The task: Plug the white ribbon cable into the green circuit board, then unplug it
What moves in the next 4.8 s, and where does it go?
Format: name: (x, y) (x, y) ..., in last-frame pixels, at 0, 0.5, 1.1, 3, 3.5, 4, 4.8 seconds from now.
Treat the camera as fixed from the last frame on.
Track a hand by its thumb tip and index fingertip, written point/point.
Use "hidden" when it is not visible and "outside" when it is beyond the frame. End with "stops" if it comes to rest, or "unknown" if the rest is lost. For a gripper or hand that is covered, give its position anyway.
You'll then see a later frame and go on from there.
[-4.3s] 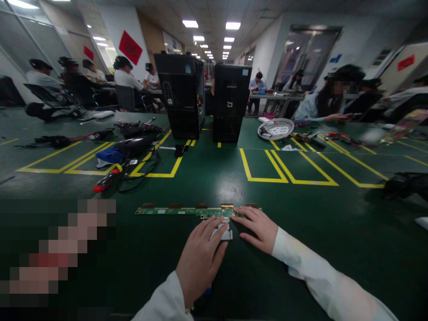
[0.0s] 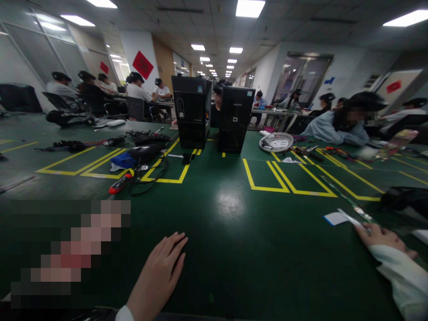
long green circuit board: (359, 211) (359, 211) (359, 211) hidden (339, 212) (341, 214) (290, 206)
white ribbon cable: (342, 217) (325, 219) (220, 233) (183, 240) stops
right hand: (356, 222)/(361, 225) (335, 227)/(335, 218) (237, 238)/(232, 220) unknown

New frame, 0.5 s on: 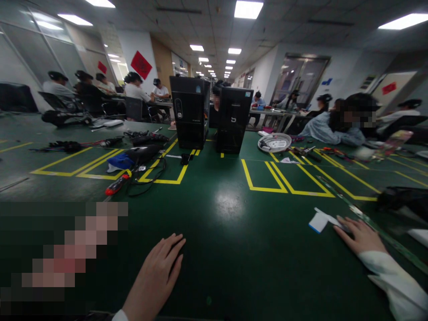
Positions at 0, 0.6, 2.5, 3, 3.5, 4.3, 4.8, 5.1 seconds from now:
long green circuit board: (355, 210) (355, 210) hidden (337, 212) (338, 213) (288, 206) (233, 206) (223, 209)
white ribbon cable: (323, 218) (218, 233) (180, 242) (180, 241) (181, 241) (182, 242) (187, 243) (188, 243)
right hand: (332, 227)/(332, 218) (235, 238)/(230, 220) unknown

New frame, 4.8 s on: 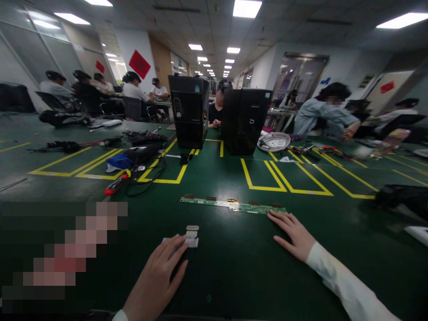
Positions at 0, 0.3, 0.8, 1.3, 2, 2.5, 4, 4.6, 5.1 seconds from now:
long green circuit board: (233, 205) (222, 208) (212, 209) (210, 210) (206, 213) (207, 213) (207, 212) (207, 213) (211, 214)
white ribbon cable: (187, 242) (188, 242) (190, 242) (186, 240) (208, 238) (208, 236) (215, 234) (210, 244) (214, 244)
left hand: (184, 262)/(191, 242) (184, 262)/(190, 242) (188, 260)/(194, 235) (210, 268)/(214, 243) (239, 257)/(233, 235) (240, 253)/(234, 232) (223, 262)/(228, 237) (190, 266)/(192, 244) (189, 266)/(191, 245)
right hand: (275, 236)/(268, 216) (264, 229)/(256, 213) (235, 227)/(230, 209) (241, 223)/(235, 212) (238, 227)/(231, 217) (239, 225)/(230, 217) (241, 226)/(230, 217) (231, 238)/(221, 226) (232, 244)/(224, 226)

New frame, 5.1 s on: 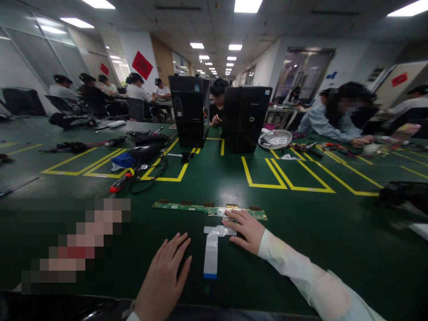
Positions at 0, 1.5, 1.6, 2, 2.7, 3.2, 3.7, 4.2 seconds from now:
long green circuit board: (209, 210) hidden hidden (357, 206) stops
white ribbon cable: (213, 239) hidden hidden (342, 212) (347, 223) (318, 225) (233, 245) (186, 245)
left hand: (189, 259)/(191, 239) (189, 259)/(191, 238) (189, 259)/(191, 238) (188, 259)/(191, 238) (189, 259)/(191, 239) (189, 259)/(190, 239) (164, 257)/(164, 238) (156, 252)/(156, 236)

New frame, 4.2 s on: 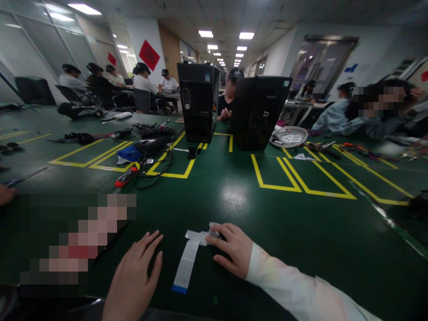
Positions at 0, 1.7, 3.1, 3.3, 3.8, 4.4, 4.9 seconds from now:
long green circuit board: (385, 215) (377, 216) (346, 217) (326, 218) (305, 211) (256, 208) (217, 211)
right hand: (216, 258)/(206, 237) (374, 218)/(388, 223) (367, 225)/(384, 232) (340, 219)/(352, 216) (305, 221)/(309, 208) (264, 224)/(262, 208) (227, 231)/(228, 210)

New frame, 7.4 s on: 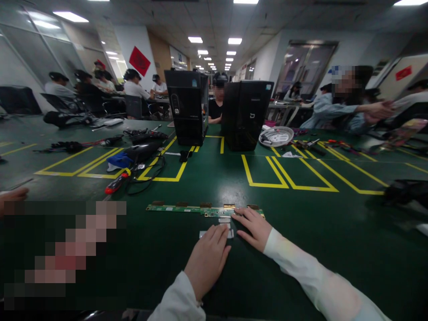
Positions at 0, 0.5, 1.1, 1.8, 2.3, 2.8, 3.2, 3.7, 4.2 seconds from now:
left hand: (229, 247)/(231, 231) (231, 245)/(231, 228) (235, 244)/(231, 227) (236, 242)/(231, 224) (239, 241)/(230, 224) (238, 239)/(232, 223) (235, 234)/(232, 219) (177, 245)/(180, 232) (175, 251)/(178, 233)
right hand: (238, 231)/(231, 216) (239, 231)/(232, 217) (239, 231)/(231, 217) (242, 231)/(232, 217) (242, 231)/(233, 217) (242, 232)/(232, 218) (241, 232)/(232, 217) (240, 231)/(232, 218) (231, 238)/(222, 220)

